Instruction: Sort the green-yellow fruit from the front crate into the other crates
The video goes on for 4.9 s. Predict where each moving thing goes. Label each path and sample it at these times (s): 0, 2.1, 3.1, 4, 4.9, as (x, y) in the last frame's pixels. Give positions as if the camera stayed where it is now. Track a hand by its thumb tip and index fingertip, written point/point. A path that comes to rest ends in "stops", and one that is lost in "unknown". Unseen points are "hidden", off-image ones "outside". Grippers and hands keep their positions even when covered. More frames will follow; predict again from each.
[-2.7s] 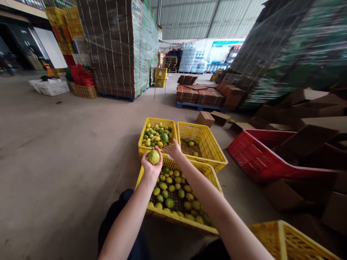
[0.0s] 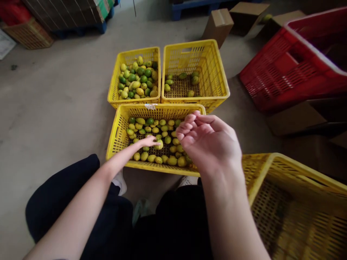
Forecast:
half green, half pale yellow lemon: (159, 144) (89, 120) (97, 151) (106, 154) (125, 129)
large green-yellow lemon: hidden (134, 131) (133, 160) (140, 162) (144, 119)
left hand: (157, 130)/(155, 133) (85, 110)/(87, 108) (90, 129)/(106, 141) (106, 130)/(100, 144) (118, 123)/(126, 117)
right hand: (196, 117)/(200, 114) (131, 135)/(136, 130) (141, 130)/(122, 153) (146, 136)/(132, 159) (154, 109)/(145, 105)

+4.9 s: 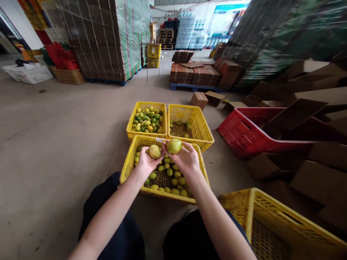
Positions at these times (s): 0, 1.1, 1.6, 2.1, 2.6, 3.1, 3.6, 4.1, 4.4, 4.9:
large green-yellow lemon: (174, 146) (173, 157) (173, 156) (173, 155) (169, 154) (169, 151) (172, 153) (173, 152) stops
left hand: (151, 146)/(157, 143) (156, 147)/(162, 151) (154, 146)/(163, 151) (155, 142)/(162, 148) (150, 145)/(154, 142) (148, 143)/(153, 142) (154, 143)/(159, 143) (155, 144)/(160, 145) (155, 144)/(160, 145) (152, 143)/(155, 145)
right hand: (182, 141)/(176, 138) (176, 146)/(167, 150) (177, 148)/(167, 151) (178, 147)/(168, 149) (172, 146)/(168, 143) (171, 146)/(168, 143) (171, 144)/(168, 145) (173, 144)/(169, 144) (175, 144)/(172, 145) (175, 142)/(172, 143)

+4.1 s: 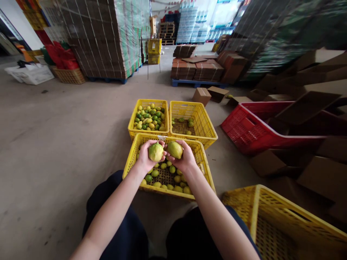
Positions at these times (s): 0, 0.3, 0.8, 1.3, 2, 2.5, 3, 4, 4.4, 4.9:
half green, half pale yellow lemon: (156, 152) (156, 152) (155, 150) (153, 142) (156, 151) (159, 152) (160, 151) (161, 152) (159, 150) (159, 149)
large green-yellow lemon: (175, 149) (177, 150) (176, 149) (176, 143) (182, 154) (182, 154) stops
left hand: (157, 142)/(161, 142) (157, 142)/(161, 143) (153, 141)/(157, 142) (149, 135)/(156, 131) (152, 142)/(155, 140) (156, 142)/(160, 141) (160, 140)/(162, 140) (162, 142)/(162, 142) (159, 139)/(161, 139) (156, 142)/(162, 138)
right hand: (175, 141)/(171, 142) (177, 141)/(173, 142) (177, 139)/(174, 141) (180, 136)/(174, 132) (190, 147)/(185, 143) (188, 147)/(185, 143) (186, 147)/(184, 144) (184, 147)/(182, 144) (184, 146)/(180, 141) (182, 144)/(179, 142)

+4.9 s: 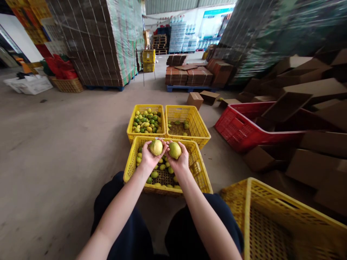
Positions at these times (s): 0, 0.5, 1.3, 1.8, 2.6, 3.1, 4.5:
large green-yellow lemon: (175, 150) (174, 151) (173, 148) (174, 143) (175, 148) (175, 149) (173, 152)
left hand: (153, 141)/(159, 138) (151, 141)/(156, 138) (149, 139)/(156, 139) (162, 145)/(159, 138) (150, 140)/(154, 135) stops

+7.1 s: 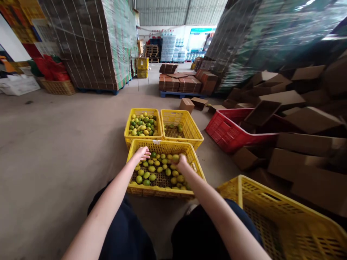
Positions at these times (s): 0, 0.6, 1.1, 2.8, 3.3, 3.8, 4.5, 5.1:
pale green lemon: hidden hidden hidden (173, 130) (184, 139) (187, 134) (182, 152) (179, 148)
yellow lemon: hidden hidden hidden hidden hidden (159, 169) (161, 141) (157, 147)
left hand: (148, 149)/(149, 151) (145, 152)/(146, 155) (145, 159)/(143, 163) (158, 179)/(156, 179) unknown

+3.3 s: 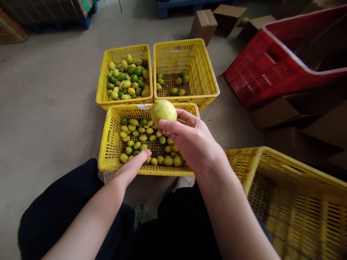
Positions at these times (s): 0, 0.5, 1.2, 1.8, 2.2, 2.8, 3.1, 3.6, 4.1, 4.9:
pale green lemon: (164, 113) (168, 105) (153, 152) (144, 146) (144, 155) (133, 174) (133, 174) (137, 149) (149, 144) (149, 142)
yellow lemon: hidden (145, 144) (105, 129) (105, 141) (111, 144) (98, 175) (100, 179) (111, 145) (116, 141) (117, 140)
right hand: (158, 120)/(163, 112) (161, 107)/(166, 108) (139, 161)/(156, 140) (146, 145)/(146, 137) (143, 131)/(136, 144) (134, 155)/(121, 169) (136, 161)/(122, 171) (141, 133)/(131, 139) (148, 131)/(144, 134) (149, 132)/(144, 134)

